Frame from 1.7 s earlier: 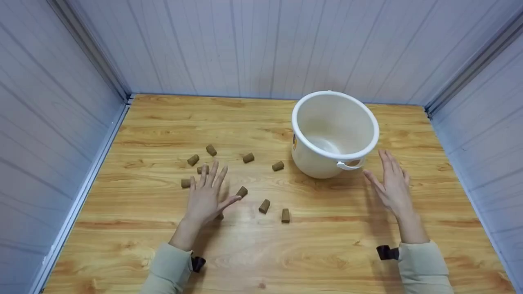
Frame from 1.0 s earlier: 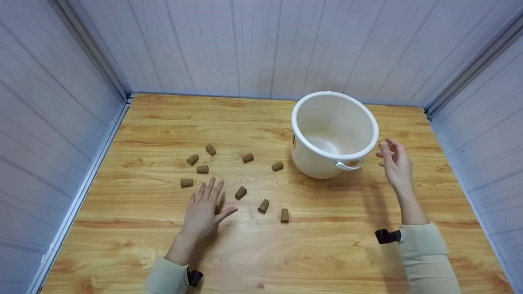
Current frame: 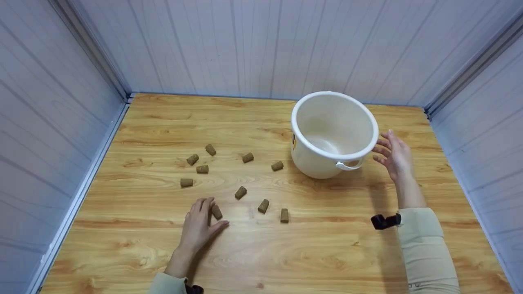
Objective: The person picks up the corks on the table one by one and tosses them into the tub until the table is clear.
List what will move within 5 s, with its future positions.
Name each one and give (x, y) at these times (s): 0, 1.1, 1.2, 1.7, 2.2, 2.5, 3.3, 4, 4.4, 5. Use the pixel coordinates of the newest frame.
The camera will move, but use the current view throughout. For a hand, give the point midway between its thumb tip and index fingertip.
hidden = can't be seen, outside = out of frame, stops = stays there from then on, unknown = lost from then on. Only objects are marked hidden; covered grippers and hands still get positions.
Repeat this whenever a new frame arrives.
brown cork: (217, 212) (215, 212) (215, 212) (214, 212) (219, 206) (223, 202) (241, 188) (259, 171) (273, 159) (302, 136)
left hand: (218, 208) (215, 211) (214, 212) (214, 211) (219, 205) (223, 203) (242, 189) (259, 171) (274, 159) (303, 136)
right hand: (382, 131) (371, 131) stops

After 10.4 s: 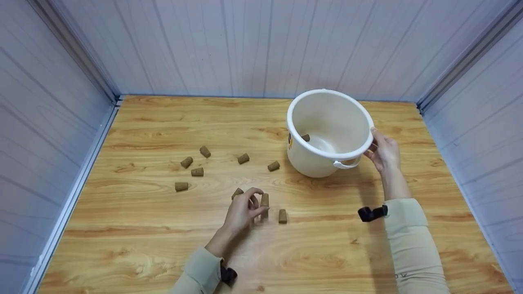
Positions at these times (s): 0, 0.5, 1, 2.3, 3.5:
brown cork: (265, 200) (270, 194) (279, 182) (314, 136) hidden
left hand: (264, 199) (269, 193) (279, 182) (313, 135) (322, 119)

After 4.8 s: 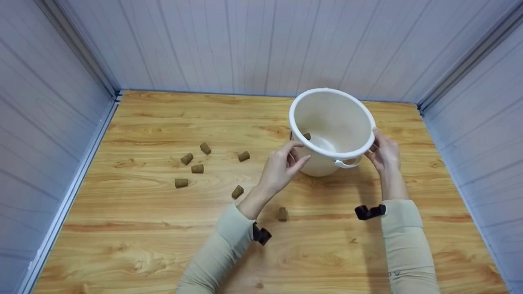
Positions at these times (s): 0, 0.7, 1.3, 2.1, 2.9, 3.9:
left hand: (304, 151) (291, 176) (284, 195) (282, 211) (282, 212) (285, 208)

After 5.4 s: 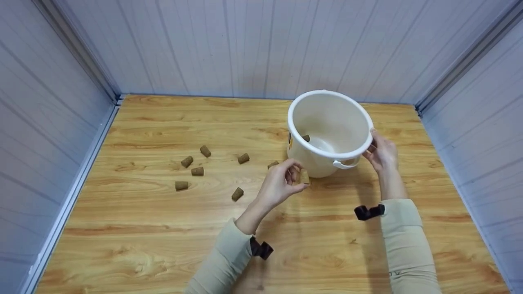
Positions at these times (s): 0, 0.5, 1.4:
brown cork: (304, 176) (312, 154) (319, 124)
left hand: (304, 176) (311, 155) (318, 126)

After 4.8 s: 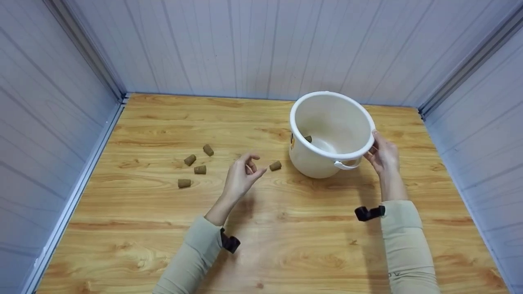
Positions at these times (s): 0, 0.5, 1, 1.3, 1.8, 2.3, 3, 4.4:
brown cork: hidden hidden (240, 191) (240, 191) (240, 191) (239, 192) (242, 189) (268, 165)
left hand: (260, 162) (248, 176) (241, 185) (238, 188) (237, 191) (236, 193) (238, 190) (265, 166)

